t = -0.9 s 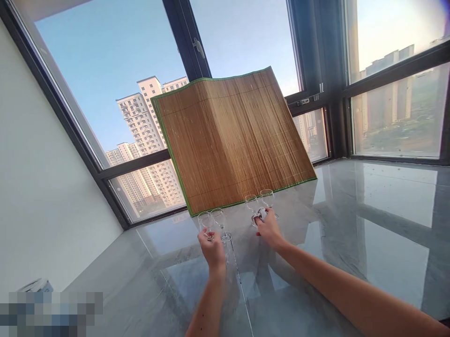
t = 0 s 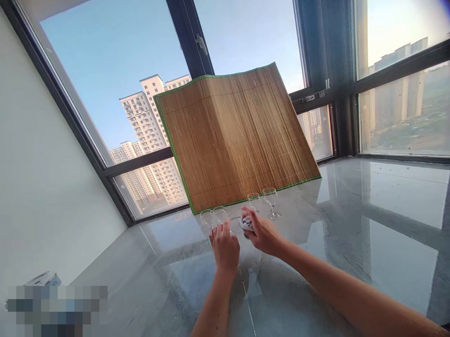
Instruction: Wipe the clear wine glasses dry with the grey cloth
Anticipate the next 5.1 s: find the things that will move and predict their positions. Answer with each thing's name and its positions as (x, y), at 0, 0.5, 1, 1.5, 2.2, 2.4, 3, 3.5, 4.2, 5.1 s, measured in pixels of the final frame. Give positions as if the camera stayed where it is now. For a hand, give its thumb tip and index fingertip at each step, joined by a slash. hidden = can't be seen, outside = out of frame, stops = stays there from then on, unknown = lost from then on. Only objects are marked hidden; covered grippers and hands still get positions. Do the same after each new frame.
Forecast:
grey cloth: (247, 223) (247, 227) (246, 233) (259, 209) (250, 224) (247, 224) (243, 226) (254, 217) (262, 201) (244, 266)
clear wine glass: (235, 227) (236, 229) (237, 231) (243, 227) (238, 229) (235, 229) (238, 229) (242, 228) (251, 236) (255, 234)
left hand: (230, 237)/(230, 220) (232, 242)/(233, 225) (232, 240)/(235, 225) (239, 236)/(239, 220) (235, 240)/(233, 224) (233, 240)/(230, 224) (236, 239)/(234, 223) (241, 240)/(241, 225) (239, 242)/(238, 223) (229, 240)/(235, 234)
right hand: (249, 230)/(241, 210) (246, 225)/(241, 211) (244, 234)/(236, 219) (258, 210)/(258, 200) (247, 221)/(245, 213) (244, 229)/(242, 217) (247, 224)/(245, 208) (257, 218)/(251, 202) (258, 205)/(262, 188) (257, 275)/(246, 260)

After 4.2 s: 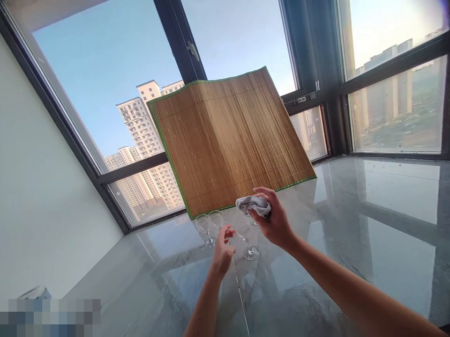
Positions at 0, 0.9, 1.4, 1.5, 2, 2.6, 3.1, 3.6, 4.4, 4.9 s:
grey cloth: (254, 205) (239, 273) (257, 242) (260, 239) (254, 232) (238, 226) (244, 230) (249, 202) (238, 241) (235, 255)
clear wine glass: (246, 241) (251, 239) (272, 218) (274, 217) (275, 214) (276, 219) stops
clear wine glass: (217, 223) (216, 225) (217, 227) (218, 228) (220, 231) (232, 234) (232, 234) (241, 235) (238, 246) (243, 232)
left hand: (234, 247)/(233, 227) (225, 245)/(231, 239) (223, 239)/(224, 238) (224, 239)/(222, 234) (226, 239)/(227, 237) (228, 246)/(235, 238) (225, 246)/(227, 238) (234, 242)/(239, 235) (212, 241)/(210, 229) (210, 239)/(201, 231)
right hand: (250, 210)/(254, 192) (252, 281)/(241, 266) (266, 249)/(260, 241) (268, 244)/(263, 237) (261, 235)/(250, 224) (247, 233)/(237, 215) (252, 236)/(237, 218) (249, 209)/(251, 194) (244, 249)/(229, 233) (249, 260)/(239, 251)

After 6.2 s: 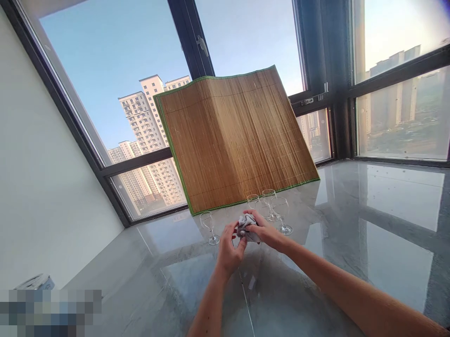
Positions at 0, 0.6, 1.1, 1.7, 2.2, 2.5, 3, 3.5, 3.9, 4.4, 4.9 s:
grey cloth: (247, 227) (240, 231) (245, 236) (247, 245) (248, 247) (246, 223) (249, 221) (248, 226) (247, 239) (296, 185) (296, 198)
clear wine glass: (209, 227) (209, 227) (209, 227) (207, 226) (224, 227) (236, 228) (243, 233) (237, 232) (236, 237) (231, 230) (238, 230)
left hand: (244, 237)/(241, 222) (241, 233)/(238, 231) (248, 237)/(249, 240) (216, 235)/(206, 228) unknown
right hand: (246, 227)/(243, 214) (245, 235)/(234, 215) (247, 243)/(237, 219) (252, 246)/(239, 228) (251, 246)/(237, 230) (247, 226)/(242, 210) (249, 222)/(243, 211) (247, 225)/(243, 214) (243, 225)/(239, 217) (301, 182)/(302, 174) (298, 195)/(299, 192)

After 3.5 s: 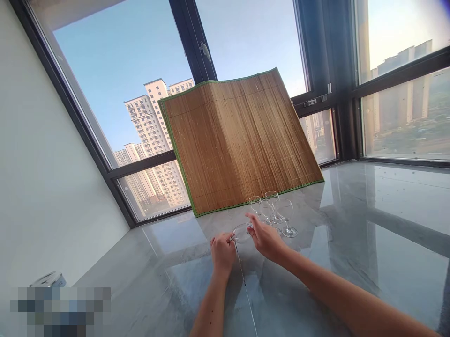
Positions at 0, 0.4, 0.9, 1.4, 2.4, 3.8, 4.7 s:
grey cloth: (251, 227) (250, 241) (299, 187) (300, 200) stops
clear wine glass: (269, 221) (269, 221) (269, 221) (269, 221) (269, 221) (266, 220) (240, 220)
clear wine glass: (240, 234) (239, 238) (233, 232) (240, 232) (274, 231) (275, 233) (250, 237)
left hand: (231, 240)/(238, 237) (232, 239)/(237, 241) (243, 236)/(240, 234) (248, 241)/(245, 237) (282, 243)/(279, 229) (281, 243)/(280, 242) (253, 245)/(255, 238)
right hand: (250, 227)/(246, 216) (246, 227)/(241, 219) (304, 184)/(305, 176) (302, 198)/(303, 194) (300, 198)/(299, 195) stops

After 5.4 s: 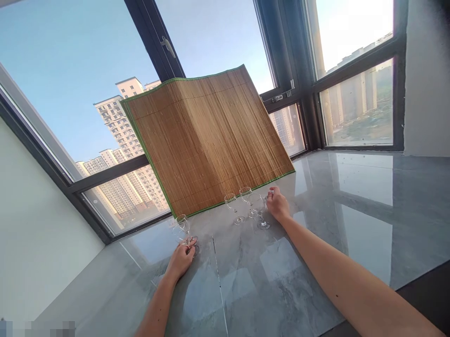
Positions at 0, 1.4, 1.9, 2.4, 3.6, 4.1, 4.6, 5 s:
grey cloth: (270, 195) (231, 217) (248, 243) (248, 242) (217, 252) (221, 252) (224, 253) (228, 253)
clear wine glass: (233, 208) (233, 208) (233, 208) (231, 210) (193, 227) stops
clear wine glass: (260, 212) (260, 212) (260, 212) (260, 212) (260, 212) (258, 214) (234, 224) (215, 233)
clear wine glass: (184, 227) (179, 230) (179, 231) (178, 232) stops
left hand: (194, 248)/(197, 240) (185, 254)/(191, 244) (185, 254)/(192, 244) (185, 254)/(192, 247) stops
right hand: (270, 192)/(270, 190) (225, 219)/(225, 214) (238, 232)/(239, 231) (237, 234)/(235, 230) (209, 248)/(199, 243) (259, 235)/(256, 233) unknown

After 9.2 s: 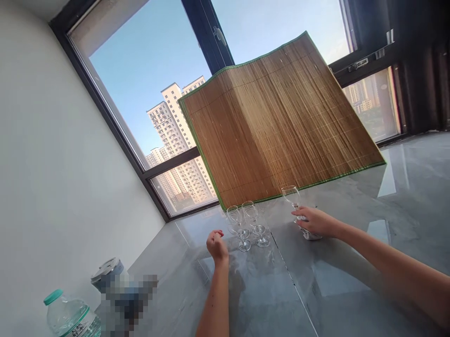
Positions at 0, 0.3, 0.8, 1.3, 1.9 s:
grey cloth: (311, 235) (297, 244) (292, 277) stops
clear wine glass: (292, 203) (277, 209) (267, 244) stops
left hand: (218, 235)/(223, 236) (215, 233)/(221, 233) (216, 227)/(219, 222) stops
right hand: (297, 221)/(290, 216) (284, 231)/(274, 225) (279, 266)/(263, 259) stops

